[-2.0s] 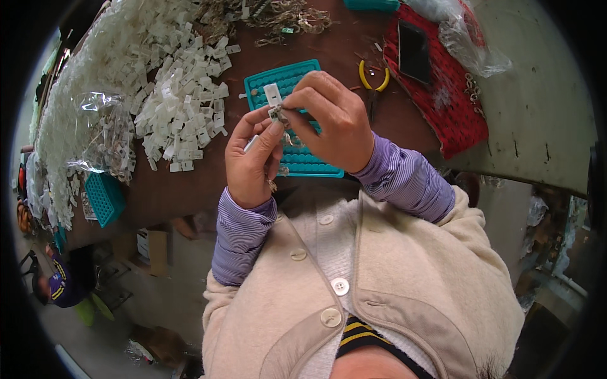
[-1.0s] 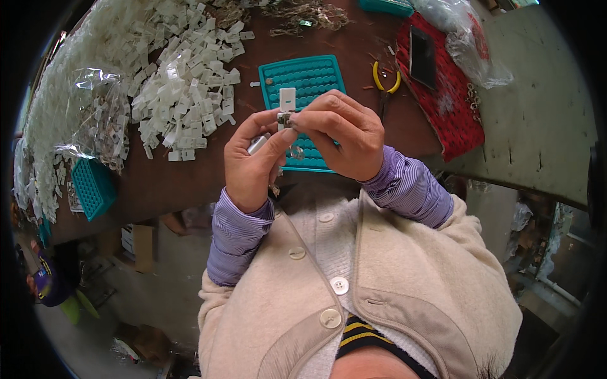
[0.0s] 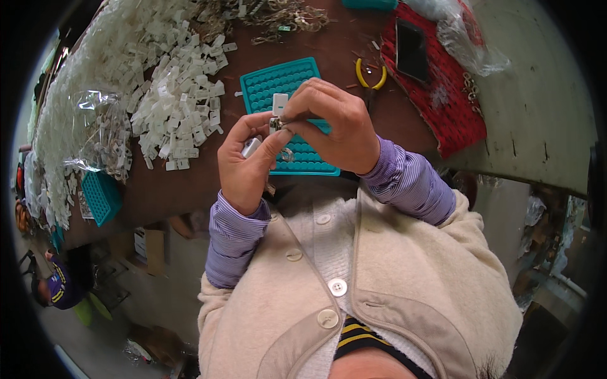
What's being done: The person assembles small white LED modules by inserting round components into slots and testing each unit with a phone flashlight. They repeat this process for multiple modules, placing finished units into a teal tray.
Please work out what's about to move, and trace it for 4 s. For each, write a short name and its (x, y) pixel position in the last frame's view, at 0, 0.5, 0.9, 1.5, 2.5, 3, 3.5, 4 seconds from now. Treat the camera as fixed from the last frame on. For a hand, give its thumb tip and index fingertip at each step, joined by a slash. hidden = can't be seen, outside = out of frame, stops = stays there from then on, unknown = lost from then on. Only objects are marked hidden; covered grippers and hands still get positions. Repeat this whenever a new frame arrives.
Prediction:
white LED module with wire string: (277, 119) (302, 122) (314, 119) (378, 105) (371, 118) (355, 122) (280, 104) (301, 113)
white LED module with wire string: (251, 147) (267, 151) (276, 142) (362, 123) (337, 127) (315, 127) (284, 114) hidden
left hand: (285, 133)/(277, 117) (293, 134)/(297, 124) (306, 126)/(305, 118) (370, 97)/(373, 107) (372, 128)/(369, 114) (347, 121)/(351, 117) (261, 85)/(291, 93) (322, 107)/(319, 89)
right hand: (289, 125)/(291, 115) (314, 119)/(316, 106) (331, 135)/(344, 126) (388, 117)/(398, 111) (384, 125)/(386, 119) (367, 132)/(378, 129) (296, 52)/(307, 44) (337, 78)/(342, 71)

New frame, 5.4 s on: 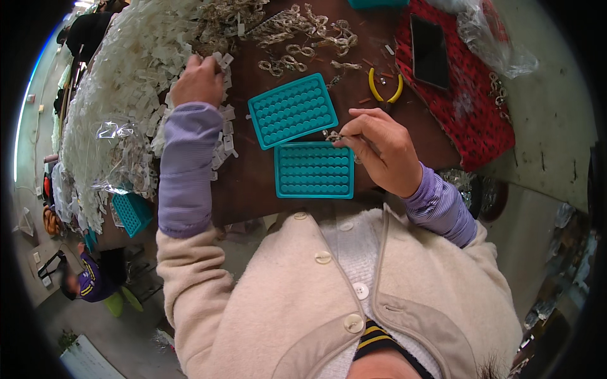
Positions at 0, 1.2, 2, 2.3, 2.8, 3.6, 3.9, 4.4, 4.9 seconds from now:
white LED module with wire string: hidden (242, 191) (272, 188) (286, 194) (246, 189) (230, 200) (243, 190) (227, 182) (228, 166)
white hinged LED module case: hidden (269, 168) (296, 159) (290, 157) (237, 150) (220, 161) (237, 149) (221, 141) (225, 124)
coiled LED wire string: (333, 136) (312, 217) hidden hidden (268, 178) (251, 188) (266, 178) (249, 170) (252, 153)
empty teal battery tray: (292, 110) (292, 110) (292, 110) (292, 110) (292, 110) (307, 167) (315, 159) (307, 152) (323, 168)
left hand: (219, 73)/(214, 66) (274, 182)/(262, 169) (304, 166)/(295, 154) (291, 164)/(292, 160) (234, 166)/(240, 151) (208, 178)/(221, 165) (220, 167)/(235, 154) (209, 157)/(222, 145) (216, 141)/(223, 125)
right hand: (344, 139)/(345, 138) (290, 189)/(292, 185) (330, 167)/(337, 166) (319, 171)/(326, 167) (293, 143)/(269, 94) (315, 193)/(305, 161) (319, 188)/(315, 150) (319, 187)/(308, 146) (335, 180)/(331, 121)

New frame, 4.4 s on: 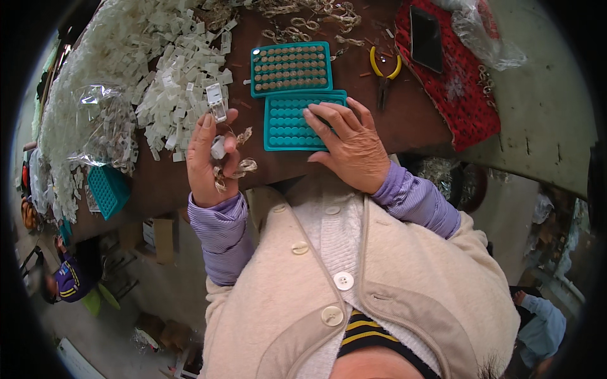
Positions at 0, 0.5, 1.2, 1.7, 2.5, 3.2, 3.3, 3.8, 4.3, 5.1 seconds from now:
white LED module with wire string: (218, 148) (220, 131) (237, 139) (237, 144) (281, 129) (275, 137) (280, 145) (272, 125) (283, 135) (368, 143)
white hinged LED module case: (216, 103) (222, 87) (241, 95) (242, 100) (290, 84) (304, 106) (287, 98) (302, 90) (317, 108) (386, 112)
coiled LED wire string: (244, 135) (247, 119) (263, 128) (263, 134) (304, 123) (315, 145) (296, 141) (306, 130) (318, 137) (352, 114)
empty teal battery tray: (304, 121) (321, 136) (308, 129) stops
left hand: (202, 119)/(216, 108) (210, 103)/(219, 89) (229, 109)/(240, 97) (231, 113)/(244, 99) (279, 96)/(286, 86) (307, 124)/(304, 109) (287, 114)/(289, 106) (305, 111)/(299, 98) (315, 119)/(316, 109) (383, 113)/(381, 118)
right hand: (313, 159)/(307, 115) (332, 151)/(334, 88) (324, 157)/(328, 105) (302, 161)/(310, 111) (324, 80)/(321, 75) (323, 117)/(313, 108) (324, 96)/(319, 85) (315, 97)/(324, 86) (341, 105)/(344, 87) (384, 127)/(402, 124)

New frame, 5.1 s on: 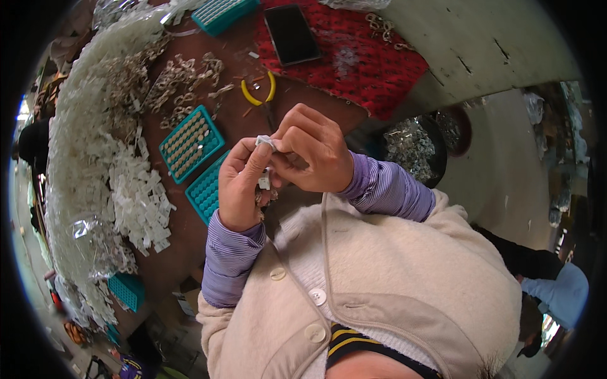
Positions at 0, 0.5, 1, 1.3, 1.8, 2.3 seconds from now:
white LED module with wire string: (265, 180) (236, 176) (258, 183) (247, 193) (252, 203) (250, 193)
white hinged LED module case: (266, 143) (238, 137) (262, 148) (250, 157) (254, 168) (252, 161)
coiled LED wire string: (245, 160) (256, 137) (281, 168) (269, 175) (273, 169) (266, 182)
left hand: (262, 146)/(268, 149) (232, 139)/(237, 125) (256, 148)/(261, 138) (247, 162)/(251, 146) (250, 173)/(251, 158) (251, 165)/(254, 153)
right hand: (274, 157)/(282, 147) (324, 64)/(329, 60) (274, 142)/(270, 140) (271, 146)/(269, 142) (265, 158)/(265, 153) (263, 164)/(264, 157)

